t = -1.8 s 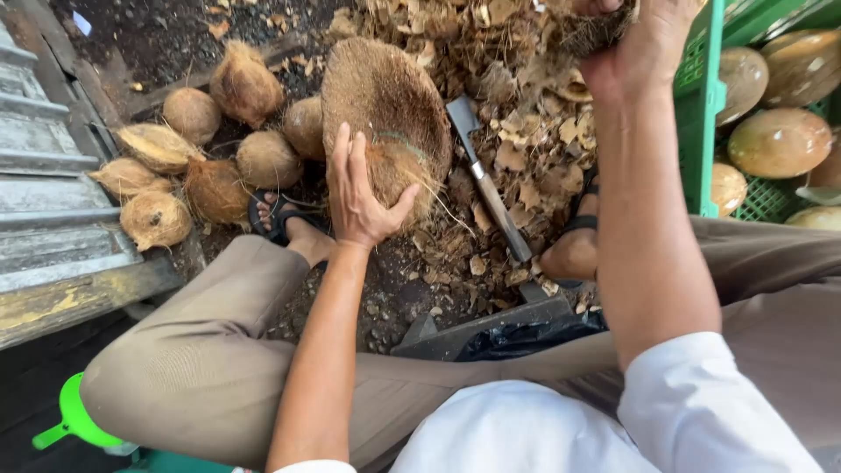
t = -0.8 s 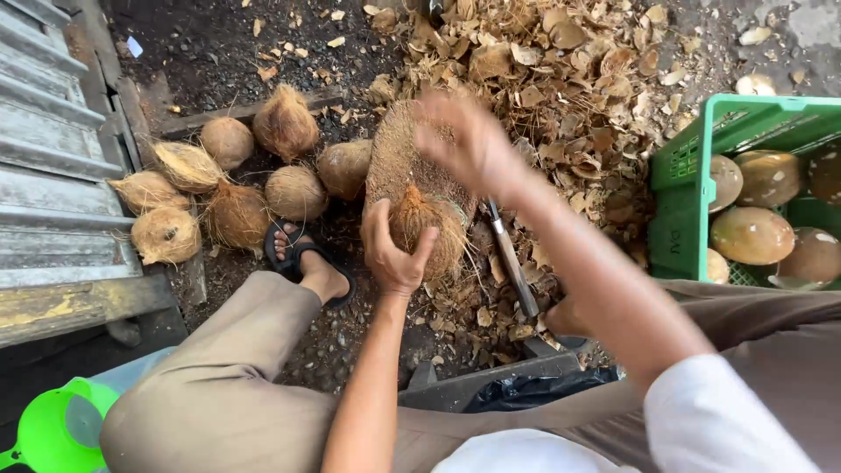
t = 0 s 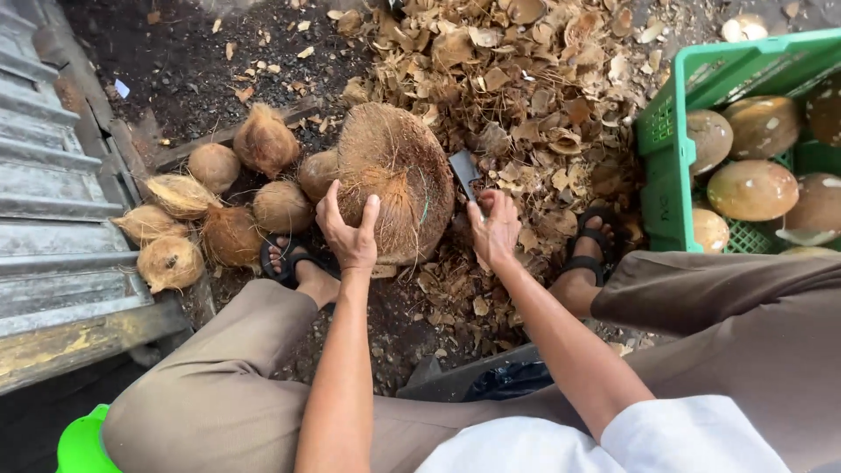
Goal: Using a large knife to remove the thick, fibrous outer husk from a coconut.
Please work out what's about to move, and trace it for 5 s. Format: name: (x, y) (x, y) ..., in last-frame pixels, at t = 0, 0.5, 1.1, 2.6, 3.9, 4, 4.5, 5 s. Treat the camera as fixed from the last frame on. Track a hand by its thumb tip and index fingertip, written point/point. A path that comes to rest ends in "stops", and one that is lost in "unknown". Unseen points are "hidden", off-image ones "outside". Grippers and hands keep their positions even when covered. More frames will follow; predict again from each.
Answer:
fibrous brown coconut: (382, 210) (396, 207) (402, 202) (402, 206) (404, 206) (408, 204) (403, 208) (398, 209)
long-handled cleaver knife: (478, 208) (482, 210) (471, 233) (493, 207) (497, 205) (499, 209) (488, 220) (463, 242)
left hand: (377, 199)/(338, 179) (395, 189)/(374, 175) (387, 156)/(379, 163) (385, 177)/(374, 173) (398, 182)/(384, 175) (401, 178)/(386, 174) (394, 182)/(382, 176) (415, 186)/(378, 171)
right hand: (471, 200)/(480, 197) (477, 225)/(485, 210) (456, 240)/(463, 251) (468, 206)/(471, 224) (467, 204)/(471, 233) (468, 206)/(472, 233) (458, 215)/(464, 238) (447, 250)/(452, 262)

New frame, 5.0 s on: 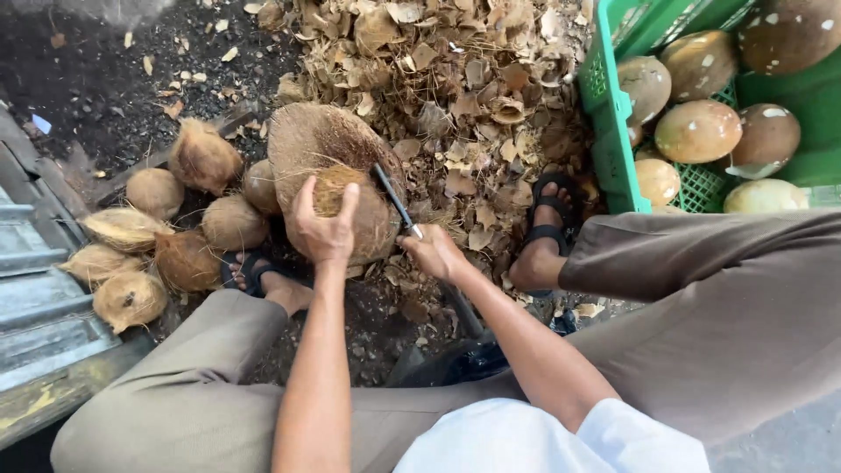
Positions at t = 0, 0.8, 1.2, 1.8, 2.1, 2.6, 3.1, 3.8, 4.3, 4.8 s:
long-handled cleaver knife: (415, 233) (443, 198) (443, 198) (443, 198) (450, 194) (457, 195) (440, 204) (416, 226) (413, 227) (421, 211)
left hand: (354, 184)/(316, 174) (335, 193)/(308, 177) (331, 193)/(305, 178) (331, 194)/(309, 177) (335, 191)/(307, 177) (324, 189)/(309, 181) (333, 169)/(317, 172) (319, 164)/(320, 169) stops
right hand: (404, 242)/(411, 253) (412, 324)/(412, 324) (431, 330)/(432, 329) unknown

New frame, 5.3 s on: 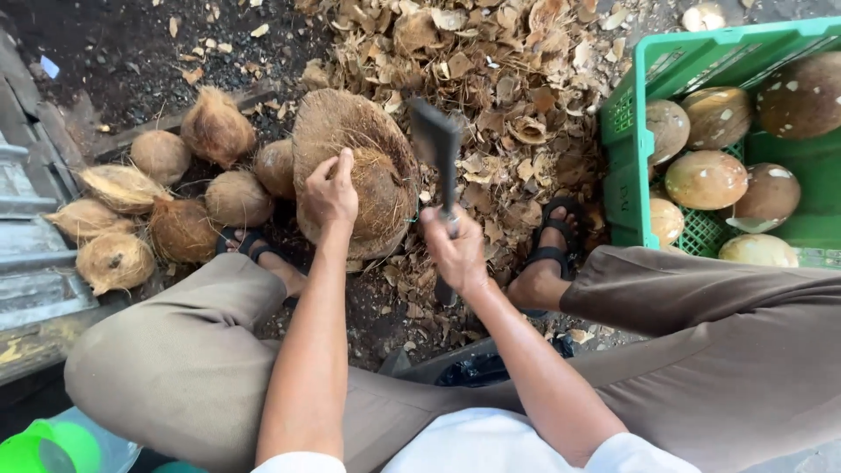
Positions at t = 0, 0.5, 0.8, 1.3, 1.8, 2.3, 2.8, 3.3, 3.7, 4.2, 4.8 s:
long-handled cleaver knife: (448, 223) (437, 227) (435, 218) (443, 223) (454, 208) (445, 226) (435, 229) (449, 207) (437, 216) (454, 214) (430, 219)

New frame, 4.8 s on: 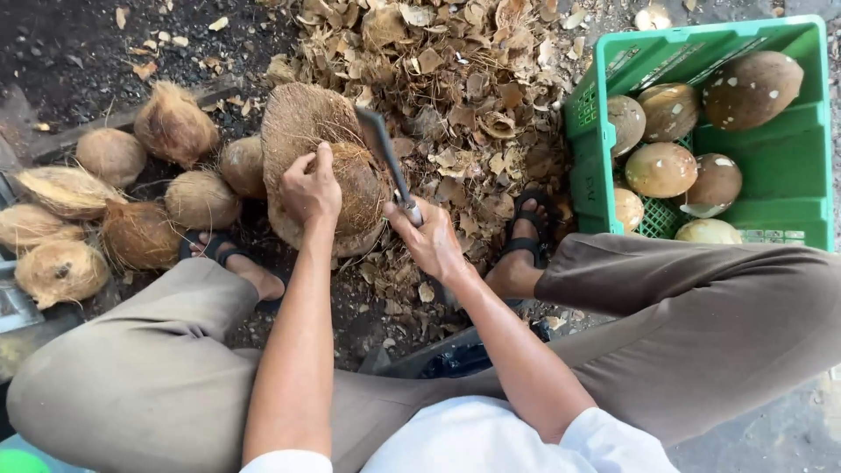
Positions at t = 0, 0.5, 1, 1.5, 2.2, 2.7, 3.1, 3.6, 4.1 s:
long-handled cleaver knife: (411, 213) (427, 199) (414, 214) (412, 212) (409, 220) (425, 225) (428, 218) (436, 195) (427, 206)
left hand: (328, 143)/(322, 154) (329, 143)/(323, 155) (331, 142)/(323, 152) (329, 138)/(322, 150) (339, 144)/(301, 141) (333, 139)/(319, 152) stops
right hand: (389, 208)/(409, 235) (401, 195)/(413, 223) (390, 205)/(407, 231) (396, 213)/(407, 232) (388, 214)/(405, 235) (403, 223)/(421, 251) (408, 210)/(420, 236) (412, 194)/(420, 223) (404, 197)/(419, 225)

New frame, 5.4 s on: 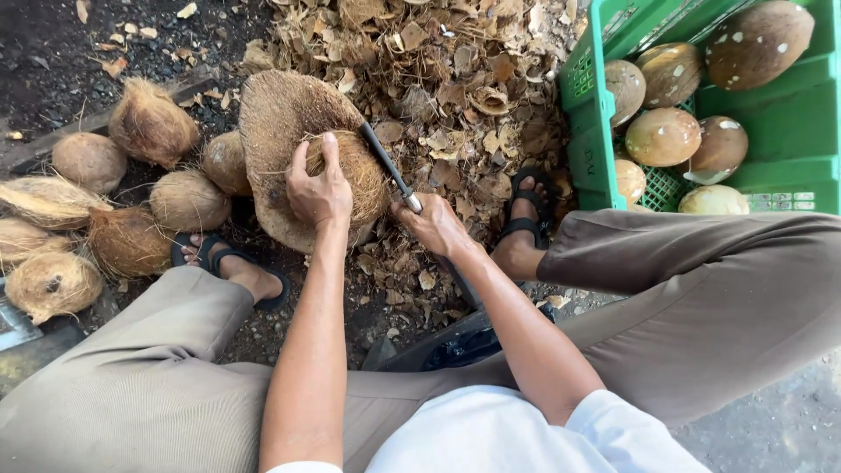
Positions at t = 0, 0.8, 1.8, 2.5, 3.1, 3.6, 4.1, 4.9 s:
fibrous brown coconut: (343, 179) (337, 181) (331, 185) (326, 185) (325, 186) (324, 191) (322, 186) (327, 190)
long-handled cleaver knife: (411, 201) (427, 194) (408, 193) (403, 204) (406, 194) (398, 204) (401, 187) (395, 202)
left hand: (327, 135)/(309, 144) (320, 143)/(303, 142) (305, 138)/(294, 143) (293, 138)/(295, 148) (301, 136)/(303, 142) (303, 133)/(305, 140) (306, 137)/(308, 144) (306, 146)/(301, 148)
right hand: (393, 209)/(409, 227) (407, 209)/(421, 216) (390, 204)/(403, 219) (389, 214)/(399, 226) (383, 192)/(392, 213) (376, 202)/(384, 225) (372, 191)/(388, 212) (386, 211)/(393, 226)

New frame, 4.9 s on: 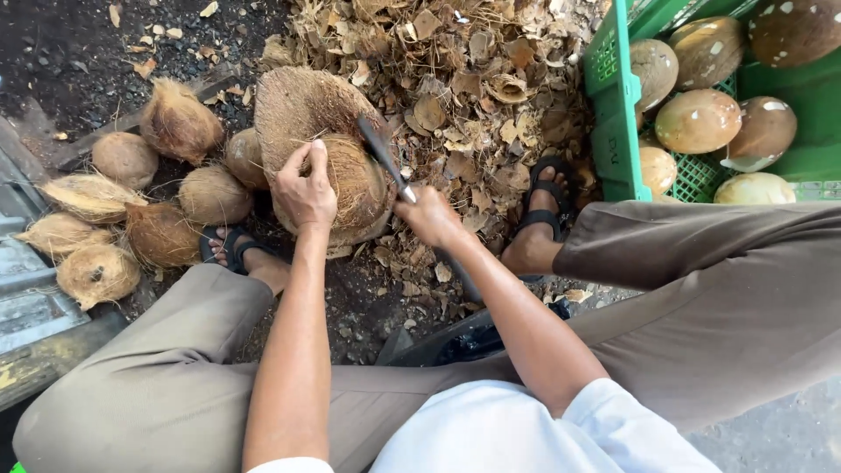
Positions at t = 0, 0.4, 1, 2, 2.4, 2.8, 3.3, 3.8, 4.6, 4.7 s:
fibrous brown coconut: (340, 184) (340, 183) (343, 179) (350, 168) (351, 171) (350, 165) (349, 173) (348, 169) stops
long-handled cleaver knife: (407, 194) (415, 203) (419, 189) (431, 166) (430, 173) (433, 167) (438, 172) (410, 189) (451, 158) (421, 184)
left hand: (318, 141)/(314, 142) (355, 152)/(310, 144) (320, 132)/(312, 136) (336, 127)/(327, 133) (335, 127)/(324, 134) (330, 128)/(321, 135) stops
right hand: (398, 204)/(405, 219) (400, 216)/(412, 228) (400, 192)/(410, 210) (403, 167)/(414, 199) (400, 174)/(408, 198) (403, 174)/(411, 198) (405, 169)/(416, 202) (397, 199)/(405, 214) (423, 149)/(423, 181) (402, 176)/(412, 207)

